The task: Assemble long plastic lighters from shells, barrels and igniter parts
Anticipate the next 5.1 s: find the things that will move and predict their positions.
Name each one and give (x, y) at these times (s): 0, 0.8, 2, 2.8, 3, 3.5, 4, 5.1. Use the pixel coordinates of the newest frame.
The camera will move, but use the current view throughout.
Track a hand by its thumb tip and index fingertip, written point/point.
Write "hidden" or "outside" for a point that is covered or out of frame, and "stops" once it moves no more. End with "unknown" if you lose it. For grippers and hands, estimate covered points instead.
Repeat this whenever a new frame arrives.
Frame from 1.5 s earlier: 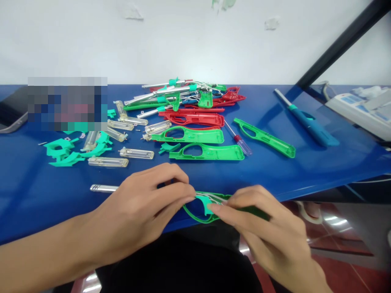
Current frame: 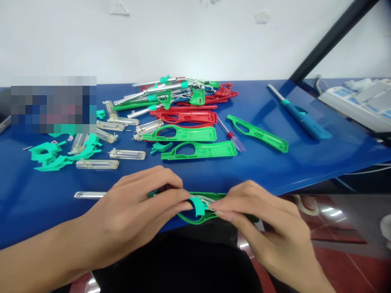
left hand: (182, 199)/(188, 200) (183, 201)/(181, 206) (182, 205)/(182, 210) (181, 206)/(180, 213) (178, 206)/(178, 213) (177, 206)/(177, 216) (181, 207)/(178, 213) (180, 205)/(182, 213)
right hand: (225, 209)/(213, 209) (225, 205)/(216, 223) (219, 210)/(215, 209) (219, 216)/(223, 211) (217, 213)/(214, 211) (214, 213)/(210, 210) (219, 207)/(214, 215) (218, 204)/(215, 211)

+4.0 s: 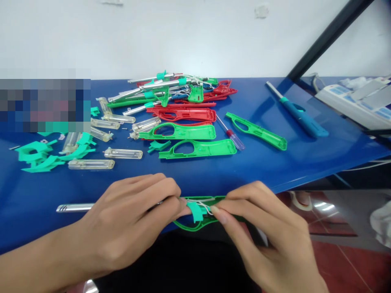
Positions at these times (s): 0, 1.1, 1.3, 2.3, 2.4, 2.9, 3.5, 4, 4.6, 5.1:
left hand: (180, 207)/(177, 213) (179, 206)/(181, 214) (179, 207)/(181, 214) (181, 203)/(179, 208) (182, 202)/(179, 208) (185, 202)/(179, 209) (187, 199)/(177, 209) (186, 200)/(176, 211) (181, 198)/(175, 215) (184, 203)/(176, 216)
right hand: (219, 207)/(214, 215) (218, 204)/(215, 211) (221, 206)/(216, 211) (208, 210)/(211, 205) (207, 209)/(215, 202) (215, 209)/(217, 211) (221, 202)/(218, 209) (215, 209)/(216, 210) (212, 213)/(217, 220) (213, 214)/(215, 218)

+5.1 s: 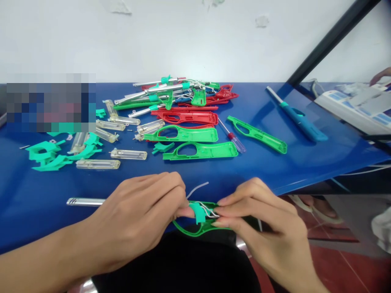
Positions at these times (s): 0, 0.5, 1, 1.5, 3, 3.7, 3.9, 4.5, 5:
green lighter shell with metal barrel and teal trigger: (194, 216) (195, 215) (196, 212) (196, 211) (197, 211) (197, 206) stops
left hand: (188, 202)/(179, 215) (177, 206)/(186, 214) (177, 210)/(196, 207) (181, 204)/(187, 206) (171, 209)/(193, 206) (184, 219)/(200, 211) (184, 219)/(202, 211) (186, 218)/(202, 210) (183, 212)/(202, 198)
right hand: (215, 214)/(218, 218) (219, 223)/(221, 224) (219, 216)/(220, 214) (220, 213)/(220, 211) (221, 210)/(216, 208) (225, 205)/(210, 204) (223, 206)/(214, 198) (222, 207)/(216, 194) (222, 207)/(212, 197)

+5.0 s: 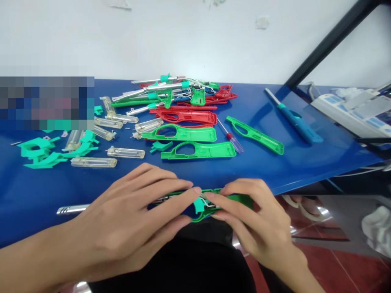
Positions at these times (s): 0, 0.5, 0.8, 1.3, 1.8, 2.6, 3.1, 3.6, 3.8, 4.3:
green lighter shell with metal barrel and teal trigger: (195, 205) (196, 205) (196, 205) (194, 200) (186, 194) (186, 194) (189, 193) (191, 193) (187, 190) (188, 190)
green lighter cover shell: (199, 151) (199, 151) (199, 151) (199, 151) (200, 150) (206, 156) (216, 152) (215, 153) (214, 153) (223, 155)
left hand: (181, 211)/(200, 197) (182, 212)/(195, 198) (180, 213)/(196, 203) (181, 204)/(193, 198) (160, 179)/(176, 176) (146, 159)/(163, 152) (152, 189)/(167, 185) (154, 187)/(164, 197) (153, 184)/(160, 196) (155, 185)/(168, 181)
right hand: (220, 206)/(210, 197) (220, 205)/(208, 198) (220, 206)/(210, 198) (227, 204)/(220, 194) (218, 159)/(213, 149) (242, 151)/(232, 157) (247, 145)/(238, 148) (243, 146)/(236, 148) (245, 146)/(236, 148) (255, 141)/(242, 147)

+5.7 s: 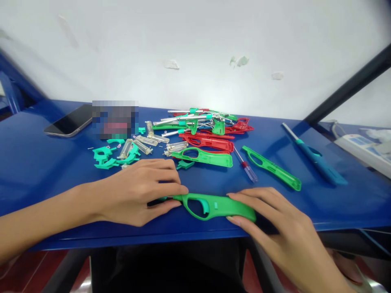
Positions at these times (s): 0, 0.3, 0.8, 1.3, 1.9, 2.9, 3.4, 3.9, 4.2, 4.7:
green lighter cover shell: (217, 207) (217, 207) (229, 181) (229, 178) (227, 186) stops
clear plastic fuel tank: (177, 148) (177, 148) (177, 148) (177, 148) (177, 148) (175, 156) (173, 157) (171, 144) (180, 143) (277, 183)
left hand: (180, 198)/(189, 197) (179, 199)/(190, 196) (173, 175)/(191, 167) (163, 148)/(171, 149) (168, 154)/(163, 155) (169, 155)/(166, 158) (167, 158)/(165, 160) (165, 146)/(165, 147) (174, 143)/(174, 145) (175, 126)/(173, 129)
right hand: (234, 215)/(229, 199) (235, 217)/(229, 199) (248, 195)/(247, 181) (246, 189)/(247, 176) (247, 191)/(242, 180) (253, 188)/(248, 190) (253, 191)/(248, 191) (257, 191)/(250, 194) (249, 191)/(247, 171) (267, 190)/(259, 182)

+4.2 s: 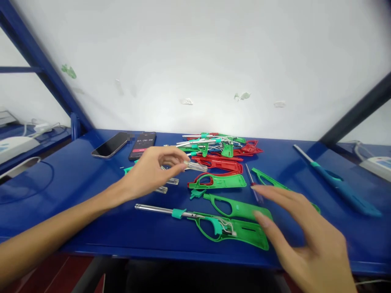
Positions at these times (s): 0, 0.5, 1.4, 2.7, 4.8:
clear plastic fuel tank: (194, 166) (283, 205) (295, 209) (245, 224) (225, 227)
left hand: (189, 166)/(189, 166) (189, 150)/(188, 152) (181, 154)/(182, 146) (215, 202)/(220, 207) unknown
right hand: (256, 212)/(253, 192) (274, 212)/(268, 205) (278, 210)/(274, 205) (231, 226)/(229, 225) (220, 239)/(212, 225)

